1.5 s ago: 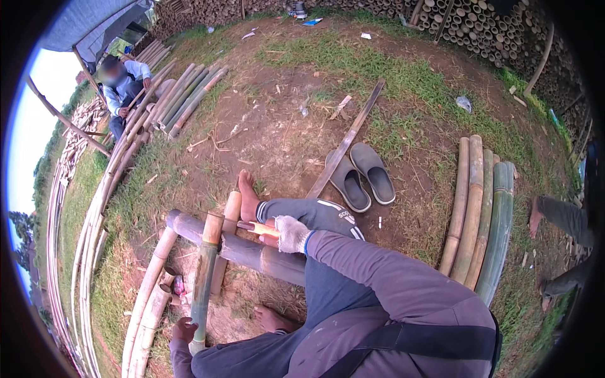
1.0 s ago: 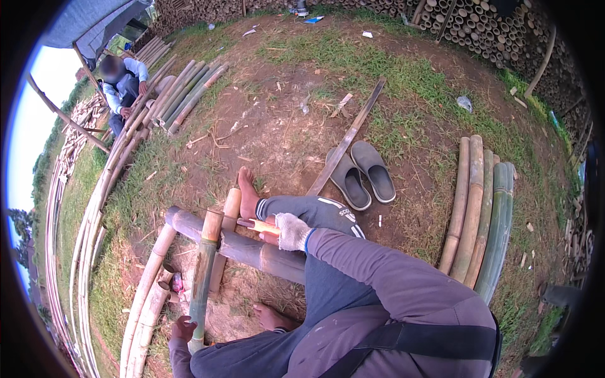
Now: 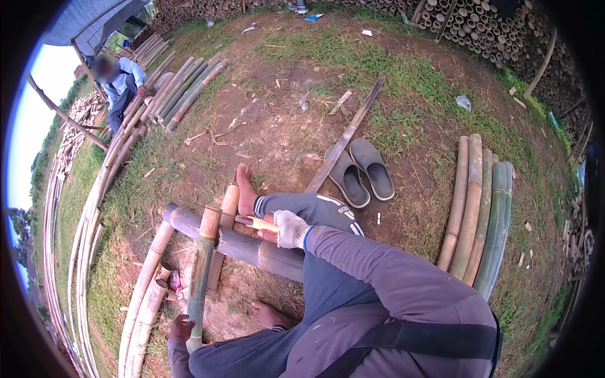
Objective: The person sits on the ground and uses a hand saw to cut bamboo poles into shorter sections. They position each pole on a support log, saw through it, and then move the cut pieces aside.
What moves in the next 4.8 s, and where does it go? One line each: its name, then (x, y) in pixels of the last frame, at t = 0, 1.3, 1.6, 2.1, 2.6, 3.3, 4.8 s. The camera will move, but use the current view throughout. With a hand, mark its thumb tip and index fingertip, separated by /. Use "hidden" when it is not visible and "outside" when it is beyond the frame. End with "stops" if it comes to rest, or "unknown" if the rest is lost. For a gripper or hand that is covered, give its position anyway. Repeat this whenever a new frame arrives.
green bamboo section with peeled tan end: (199, 276) (200, 277) (200, 277) (200, 278) (200, 277) (200, 277) (200, 293)
right hand: (260, 235)/(267, 228) (261, 235)/(268, 228) (261, 235)/(269, 229) (261, 235)/(268, 227) (261, 234)/(269, 227) (262, 234)/(271, 228) (272, 220)/(268, 207)

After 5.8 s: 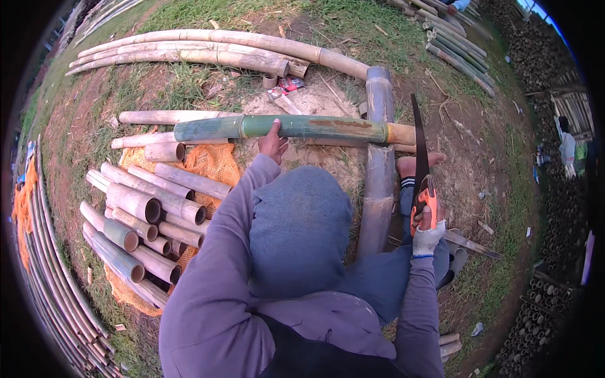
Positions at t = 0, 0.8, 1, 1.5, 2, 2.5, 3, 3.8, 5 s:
hand saw with orange handle: (423, 172) (428, 169) (428, 171) (423, 169) (423, 166) (434, 174) (428, 176) (427, 184) (427, 152)
green bamboo section with peeled tan end: (301, 127) (306, 126) (311, 135) (301, 120) (310, 126) (372, 131) (309, 124) stops
left hand: (278, 119)/(277, 126) (264, 114)/(263, 123) (263, 122)/(261, 129) (267, 113)/(257, 123) (279, 138)/(270, 123) (379, 133)/(381, 122) (402, 131)/(394, 126) stops
right hand: (427, 207)/(431, 199) (440, 198)/(440, 189) (441, 203)/(443, 195) (422, 199)/(429, 190) (419, 195)/(428, 187) (434, 208)/(442, 197) (430, 213)/(435, 202) (431, 221)/(434, 210) (426, 183)/(434, 173)

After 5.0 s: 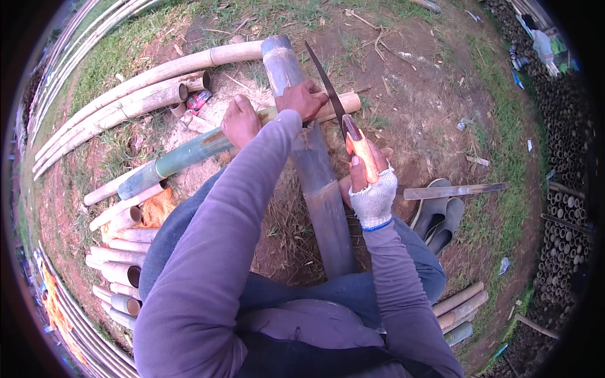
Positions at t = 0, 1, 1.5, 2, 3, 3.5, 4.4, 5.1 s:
hand saw with orange handle: (344, 118) (345, 119) (358, 173) (361, 181) (358, 176) (358, 178) (337, 116) (337, 111)
left hand: (325, 96)/(315, 94) (205, 156)/(199, 116) (208, 161)/(201, 138) (209, 161)/(203, 136) (207, 161)/(201, 136) (206, 162)/(202, 136) (211, 162)/(205, 137) (215, 161)/(208, 137)
right hand: (357, 159)/(366, 141) (361, 154)/(371, 147) (374, 229)/(379, 221) (372, 232)/(375, 225) (371, 231)/(377, 221) (370, 231)/(376, 221) (349, 161)/(357, 159) (357, 157)/(361, 156)

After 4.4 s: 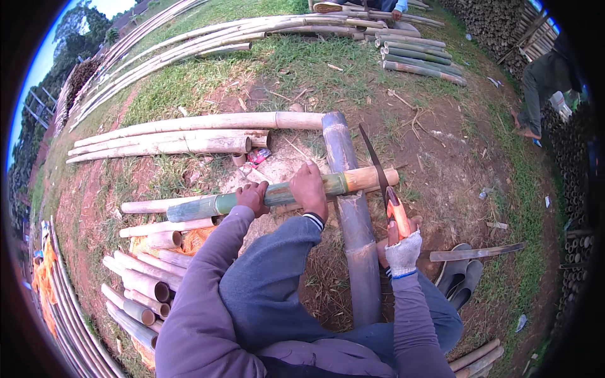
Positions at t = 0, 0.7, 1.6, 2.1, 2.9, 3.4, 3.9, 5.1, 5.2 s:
hand saw with orange handle: (386, 187) (385, 184) (388, 188) (387, 191) (387, 189) (389, 186) (386, 187) (399, 222) (394, 209)
right hand: (392, 224)/(398, 223) (397, 222)/(400, 222) (391, 225)/(398, 225) (390, 226)/(398, 225) (391, 221)/(402, 214) (393, 213)/(405, 204) (390, 215)/(400, 212) (408, 255)/(410, 244) (404, 239)/(408, 230)

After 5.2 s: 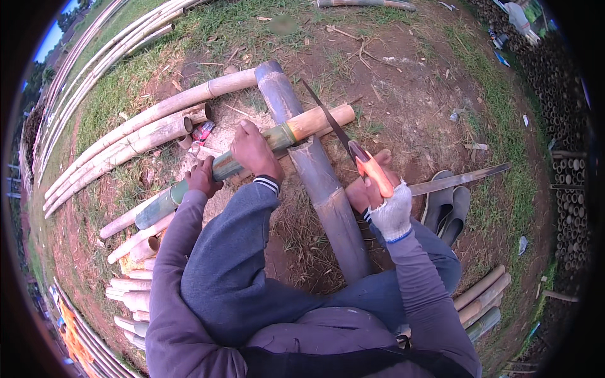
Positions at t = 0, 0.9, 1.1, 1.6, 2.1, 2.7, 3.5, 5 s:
hand saw with orange handle: (348, 145) (363, 178) (336, 119) (336, 119) (337, 124) (339, 136) (338, 127) (354, 140)
left hand: (221, 184)/(212, 159) (220, 185)/(211, 160) (221, 180)/(213, 155) (220, 181)/(213, 154) (220, 179)/(213, 153) (218, 180)/(210, 154) (218, 180)/(211, 152) (228, 173)/(213, 147)
right hand: (368, 177)/(370, 165) (377, 219)/(382, 206) (351, 155)/(357, 150) (350, 157)/(356, 151) (349, 160)/(355, 153) (350, 174)/(357, 165) (343, 160)/(351, 152) (329, 194)/(344, 172)

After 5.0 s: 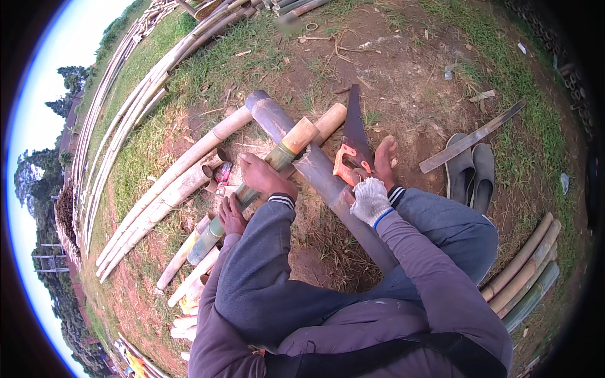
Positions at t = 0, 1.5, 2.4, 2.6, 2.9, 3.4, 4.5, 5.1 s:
hand saw with orange handle: (353, 140) (340, 149) (354, 176) stops
green bamboo section with peeled tan end: (249, 194) (223, 130) (282, 112) (283, 111) (281, 115) (287, 114) (297, 115) (301, 114)
left hand: (254, 206)/(233, 188) (227, 195)/(208, 155) (275, 201)/(278, 137) (275, 202)/(277, 137) (276, 206)/(277, 141) (277, 208)/(277, 143) (281, 213)/(283, 146) (283, 212)/(284, 142)
right hand: (345, 198)/(353, 173) (355, 184)/(362, 150) unknown

